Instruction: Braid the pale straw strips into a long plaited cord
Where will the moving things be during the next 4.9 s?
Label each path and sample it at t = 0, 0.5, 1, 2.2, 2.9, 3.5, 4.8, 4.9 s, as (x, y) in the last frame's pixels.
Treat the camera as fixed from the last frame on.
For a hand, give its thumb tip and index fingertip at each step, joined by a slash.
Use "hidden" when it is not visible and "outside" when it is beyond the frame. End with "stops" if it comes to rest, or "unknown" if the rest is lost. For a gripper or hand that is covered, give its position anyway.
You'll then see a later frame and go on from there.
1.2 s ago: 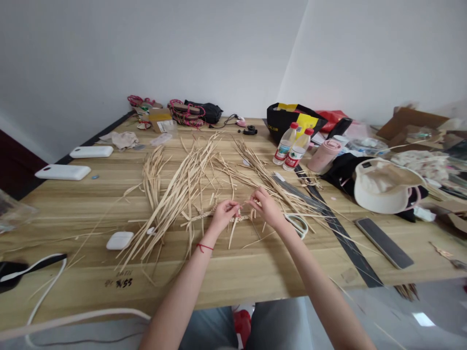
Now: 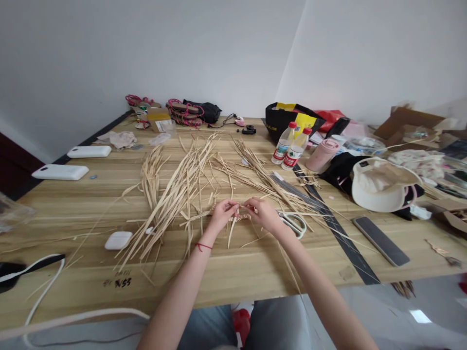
right hand: (245, 209)/(244, 209) (247, 211)/(244, 208) (247, 212)/(247, 209) (244, 206)/(245, 214) (247, 210)/(244, 209) (247, 214)/(244, 212) (225, 224)/(238, 209) (225, 224)/(238, 210)

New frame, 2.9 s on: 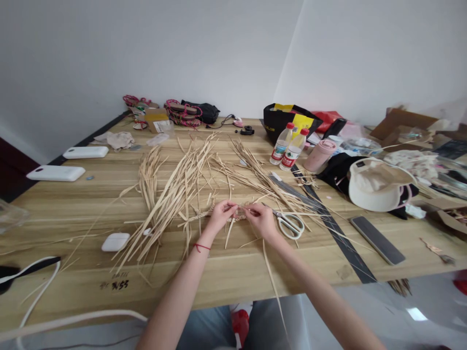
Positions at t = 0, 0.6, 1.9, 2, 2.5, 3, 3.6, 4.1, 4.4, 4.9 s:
right hand: (245, 211)/(242, 210) (245, 215)/(242, 212) (223, 225)/(236, 210) (223, 224)/(236, 211) (239, 196)/(233, 196) (244, 199)/(240, 198) (245, 207)/(244, 209) (246, 214)/(244, 214) (248, 217)/(248, 218) (245, 211)/(242, 212)

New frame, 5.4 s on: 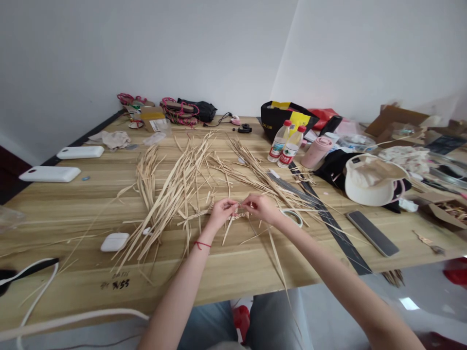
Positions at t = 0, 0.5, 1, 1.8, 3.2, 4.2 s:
right hand: (243, 207)/(242, 207) (244, 210)/(242, 209) (244, 207)/(245, 211) (245, 209)/(242, 211) (245, 209)/(243, 210) (240, 221)/(236, 209)

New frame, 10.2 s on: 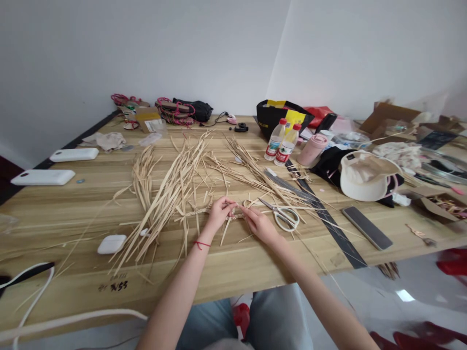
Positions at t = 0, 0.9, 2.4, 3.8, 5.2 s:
right hand: (247, 217)/(238, 207) (234, 215)/(234, 215) (241, 204)/(241, 203) (242, 207)/(239, 206) (243, 208)/(242, 207)

